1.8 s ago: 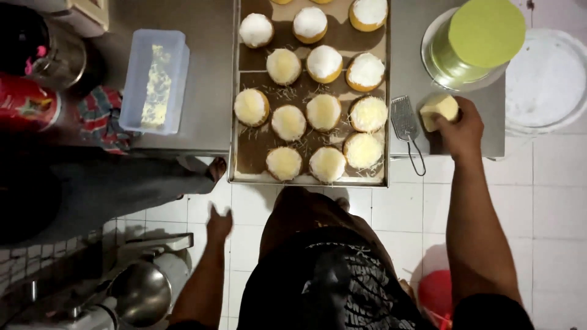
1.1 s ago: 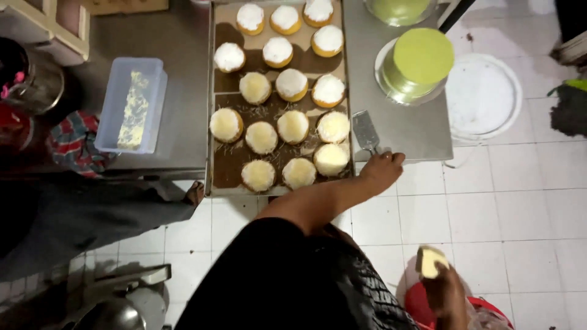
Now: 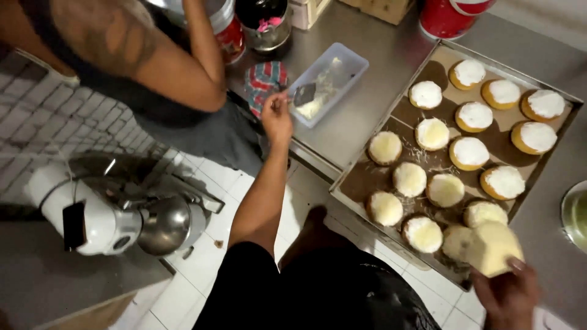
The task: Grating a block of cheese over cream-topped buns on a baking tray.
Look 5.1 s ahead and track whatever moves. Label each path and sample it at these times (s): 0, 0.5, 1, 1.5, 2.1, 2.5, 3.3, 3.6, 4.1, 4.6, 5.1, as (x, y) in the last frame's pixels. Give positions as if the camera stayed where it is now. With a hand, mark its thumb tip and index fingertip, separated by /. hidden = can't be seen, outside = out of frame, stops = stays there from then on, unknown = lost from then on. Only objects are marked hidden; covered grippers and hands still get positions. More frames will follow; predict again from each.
block of cheese: (493, 248) (365, 148) (349, 136) (330, 156) (325, 126) (337, 115) (341, 104) (340, 116) (347, 105) (357, 105) (348, 119)
metal hand grater: (302, 95) (332, 129) (323, 104) (325, 107) (327, 114) (322, 126) (327, 118) (327, 120) (326, 119) (335, 119) (333, 124)
clear plastic container of grated cheese: (327, 84) (330, 99) (326, 102) (327, 108) stops
left hand: (286, 99)/(284, 97) (314, 141)/(310, 135) (308, 122)/(310, 122) (308, 133)/(306, 112) (304, 142)/(307, 148) (308, 147)/(316, 147) (312, 146)/(323, 144) (317, 146)/(321, 141) (318, 148)/(324, 145) (329, 147)/(329, 140) (328, 153)/(330, 145)
right hand: (461, 285)/(452, 258) (369, 148)/(370, 137) (343, 145)/(350, 123) (324, 162)/(330, 148) (315, 132)/(324, 111) (325, 120)/(336, 97) (331, 110)/(338, 100) (333, 115)/(346, 107) (336, 106)/(349, 98) (348, 100)/(358, 97) (348, 109)/(354, 107)

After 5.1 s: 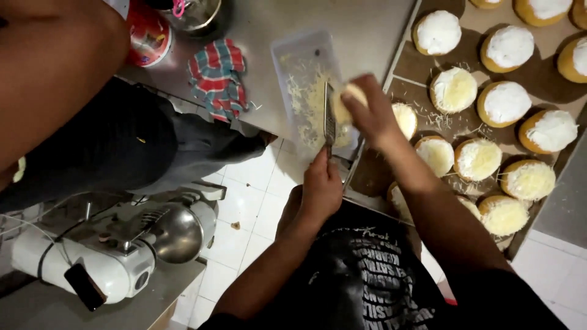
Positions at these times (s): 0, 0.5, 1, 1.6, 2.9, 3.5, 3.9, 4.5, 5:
block of cheese: (347, 102) (344, 81) (332, 87) (331, 103) (321, 119) (337, 61) (322, 89) (321, 81) (314, 61)
metal hand grater: (328, 117) (325, 108) (320, 110) (317, 108) (310, 112) (313, 110) (309, 112) (301, 118) (305, 115)
left hand: (333, 155)/(330, 138) (327, 150)/(324, 132) (328, 153)/(321, 135) (325, 151)/(319, 134) (318, 151)/(313, 129) (315, 152)/(311, 136) (313, 146)/(317, 134) (305, 153)/(305, 142) (311, 152)/(313, 145)
right hand: (344, 90)/(349, 80) (333, 82)/(342, 73) (320, 100)/(331, 87) (315, 107)/(323, 96) (311, 101)/(319, 98) (324, 67)/(337, 55) (309, 101)/(322, 73) (311, 89)/(322, 70) (306, 66)/(316, 51)

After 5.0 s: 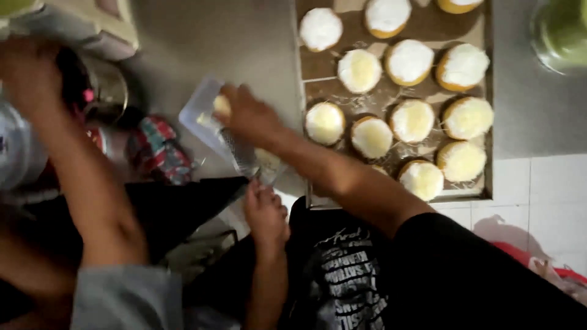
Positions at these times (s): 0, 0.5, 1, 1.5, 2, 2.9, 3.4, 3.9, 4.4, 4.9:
block of cheese: (222, 106) (247, 122) (245, 150) (241, 122) (236, 115) (227, 102) (240, 113) (246, 139) (235, 120) (223, 95)
metal hand grater: (240, 154) (238, 150) (234, 140) (250, 147) (241, 147) (246, 145) (242, 148) (237, 149) (241, 147) (240, 145)
left hand: (261, 183)/(261, 176) (265, 183)/(259, 166) (262, 180)/(263, 167) (271, 180)/(264, 166) (263, 178)/(256, 163) (269, 176)/(262, 164) (267, 180)/(263, 166) (264, 180)/(259, 167) stops
right hand: (216, 115)/(220, 97) (230, 134)/(239, 115) (237, 153)/(242, 138) (227, 118)/(237, 111) (215, 116)/(226, 109) (219, 106)/(226, 96) (225, 108)/(230, 105) (225, 124)/(232, 120) (220, 121)/(224, 112) (209, 101)/(217, 93)

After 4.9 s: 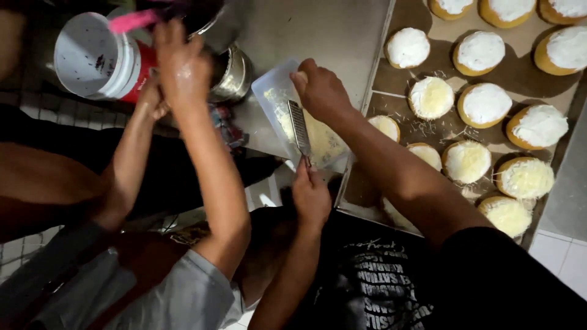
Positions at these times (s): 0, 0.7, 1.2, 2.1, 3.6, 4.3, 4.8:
block of cheese: (300, 81) (297, 85) (294, 88) (313, 105) (269, 100) stops
metal hand grater: (299, 129) (294, 123) (297, 131) (304, 128) (281, 93) (286, 97) (286, 97)
left hand: (311, 169)/(306, 153) (312, 163)/(304, 148) (311, 170)/(303, 154) (309, 158)/(303, 147) (256, 95)/(249, 91) (348, 189)/(340, 170) (445, 228)/(452, 215)
right hand: (291, 80)/(298, 76) (295, 121)/(302, 119) (289, 85)/(299, 86) (301, 97)/(312, 93) (429, 123)/(428, 114) (586, 248)/outside (478, 246)/(470, 237)

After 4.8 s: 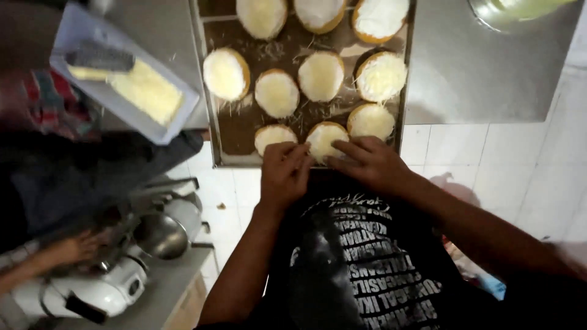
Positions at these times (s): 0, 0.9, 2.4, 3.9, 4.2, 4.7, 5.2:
left hand: (310, 158)/(308, 144) (280, 182)/(273, 171) (104, 171)/(73, 181) (120, 114)/(119, 118) (121, 113)/(115, 114) stops
right hand: (339, 168)/(331, 161) (329, 135)/(322, 131) (368, 122)/(365, 114) (315, 167)/(347, 153) (311, 163)/(344, 149) (295, 153)/(320, 133) (308, 170)/(332, 151)

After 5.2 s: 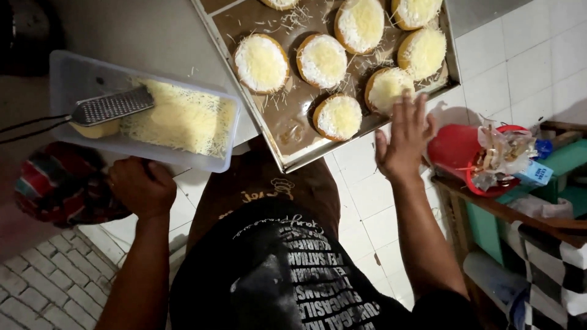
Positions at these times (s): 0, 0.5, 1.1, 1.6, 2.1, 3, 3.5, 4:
left hand: (151, 166)/(144, 170) (153, 165)/(148, 167) (127, 149)/(123, 147) (132, 150)/(128, 153) (138, 147)/(129, 151) (139, 151)/(132, 153) (123, 148)/(118, 153) (115, 151)/(111, 154)
right hand: (379, 130)/(397, 98) (368, 133)/(399, 100) (262, 137)/(251, 133) (221, 122)/(210, 110) (206, 119)/(179, 106) (306, 99)/(300, 86) (431, 92)/(435, 84) (417, 93)/(408, 76)

